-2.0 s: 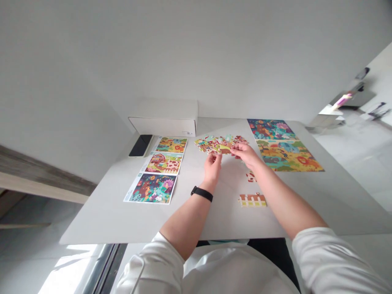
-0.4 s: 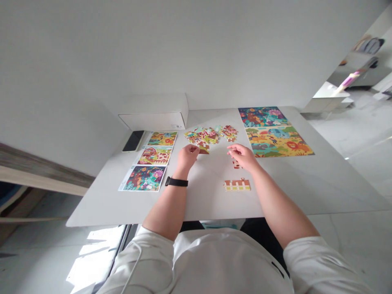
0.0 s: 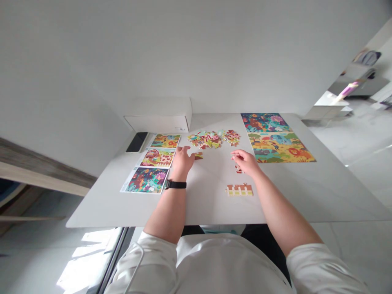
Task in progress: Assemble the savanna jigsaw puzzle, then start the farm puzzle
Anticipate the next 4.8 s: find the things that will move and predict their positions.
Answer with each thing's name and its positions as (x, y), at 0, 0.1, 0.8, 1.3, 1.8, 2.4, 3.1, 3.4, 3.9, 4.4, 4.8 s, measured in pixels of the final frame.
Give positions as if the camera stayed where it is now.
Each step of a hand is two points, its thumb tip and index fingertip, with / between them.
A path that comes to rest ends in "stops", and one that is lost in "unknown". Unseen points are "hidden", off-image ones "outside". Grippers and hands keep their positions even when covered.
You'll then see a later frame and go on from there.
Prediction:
left hand: (193, 154)/(192, 149) (199, 156)/(200, 152) (203, 157)/(201, 149) (209, 159)/(207, 149) (203, 158)/(205, 156) (205, 157)/(206, 148) (206, 157)/(204, 151) (209, 159)/(206, 150) (207, 158)/(207, 150) (211, 160)/(211, 149) (212, 160)/(212, 150)
right hand: (233, 158)/(230, 155) (233, 158)/(230, 156) (221, 146)/(220, 144) (220, 147)/(220, 142) (215, 149)/(211, 144) (215, 152)/(209, 145) (220, 149)/(218, 143) (218, 150)/(217, 145) (215, 154)/(210, 149) (215, 146)/(211, 144) (207, 142)/(210, 137)

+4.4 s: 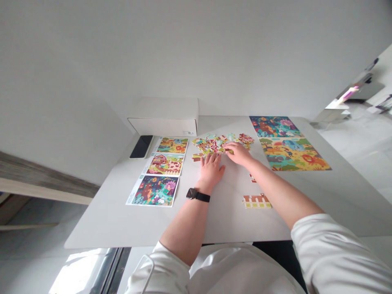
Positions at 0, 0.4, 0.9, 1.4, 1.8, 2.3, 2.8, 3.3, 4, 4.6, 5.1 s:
cow-spotted puzzle piece: (253, 179) (253, 179) (253, 179) (253, 179) (253, 179) (253, 179) (253, 179) (253, 179) (253, 179) (256, 181) (261, 187)
cow-spotted puzzle piece with yellow edge: hidden hidden hidden hidden hidden hidden (225, 140) (236, 143) (263, 170) (262, 176) (263, 178)
left hand: (223, 166)/(222, 155) (224, 167)/(223, 156) (224, 165)/(224, 157) (224, 164)/(225, 160) (224, 168)/(226, 157) (225, 169)/(227, 158) (222, 164)/(225, 156) (221, 162)/(224, 155) (250, 178)/(251, 170) (254, 185)/(258, 179) (260, 191)/(262, 187)
right hand: (227, 151)/(222, 149) (217, 146)/(220, 140) (226, 138)/(230, 134) (225, 141)/(224, 139) (229, 148)/(225, 146) (233, 142)/(232, 139) (222, 144)/(224, 139) (234, 141)/(236, 141) (268, 168)/(265, 165) (261, 178)/(257, 173) (263, 184)/(259, 178)

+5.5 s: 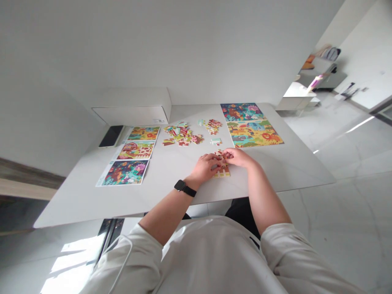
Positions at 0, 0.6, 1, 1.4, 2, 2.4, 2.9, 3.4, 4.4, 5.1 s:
left hand: (219, 168)/(221, 166) (221, 171)/(223, 168) (221, 173)/(223, 168) (221, 173)/(224, 168) (221, 173)/(225, 168) (223, 175)/(226, 167) (223, 176)/(226, 168) (222, 169)/(225, 158) (198, 153)/(198, 142) (190, 144)/(192, 137)
right hand: (222, 162)/(221, 158) (222, 161)/(220, 158) (224, 155)/(220, 153) (225, 156)/(220, 156) (225, 156)/(219, 156) (225, 156)/(219, 156) (224, 156)/(219, 156) (225, 153)/(221, 152) (217, 149)/(215, 145) (223, 139)/(222, 134)

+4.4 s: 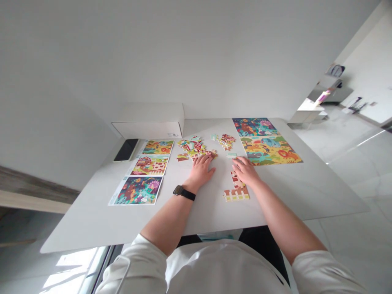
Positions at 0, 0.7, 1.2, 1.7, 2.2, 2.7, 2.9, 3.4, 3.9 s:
left hand: (213, 169)/(213, 158) (206, 160)/(208, 153) (204, 155)/(202, 165) unknown
right hand: (233, 166)/(230, 161) (240, 155)/(239, 150) (237, 151)/(235, 148) (236, 147)/(234, 146) stops

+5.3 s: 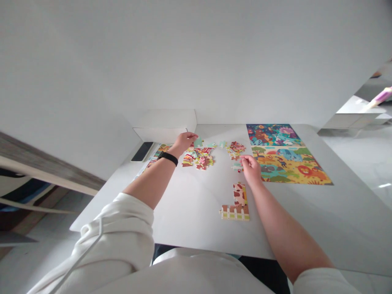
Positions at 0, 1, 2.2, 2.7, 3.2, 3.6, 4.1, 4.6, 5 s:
mint green puzzle piece: (197, 141) (227, 164) (229, 169) stops
left hand: (199, 138)/(198, 138) (226, 171)/(225, 162) (223, 171)/(227, 169) (222, 171)/(228, 169) (221, 171)/(228, 169) (226, 175)/(232, 172) (228, 178)/(234, 173) (230, 180)/(235, 172) (231, 180)/(235, 172)
right hand: (242, 158)/(240, 157) (232, 165)/(231, 166) (237, 171)/(234, 169) (236, 171)/(233, 169) (237, 171)/(232, 169) (237, 171)/(232, 167) (248, 166)/(240, 162) (242, 169)/(237, 167) (241, 169)/(237, 167)

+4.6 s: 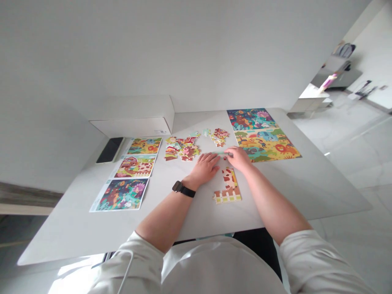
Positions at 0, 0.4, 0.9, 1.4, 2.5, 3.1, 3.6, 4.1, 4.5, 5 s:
red and lilac puzzle piece: hidden hidden hidden hidden (177, 140) (175, 132) (208, 148) (213, 152) (223, 145) (184, 141)
left hand: (218, 167)/(222, 159) (219, 168)/(222, 159) (208, 150)/(205, 163) (174, 138)/(171, 132) (175, 143)/(177, 140) (177, 135)/(175, 135) (208, 145)/(201, 150) (213, 154)/(207, 158) (213, 152)/(213, 165) (222, 180)/(216, 184)
right hand: (227, 156)/(223, 154) (227, 155)/(222, 154) (227, 151)/(222, 150) (230, 147)/(224, 148) (229, 147)/(224, 147) (228, 147)/(224, 147) (216, 155)/(213, 151) (217, 154)/(217, 159) (223, 145)/(226, 147) (184, 142)/(182, 141)

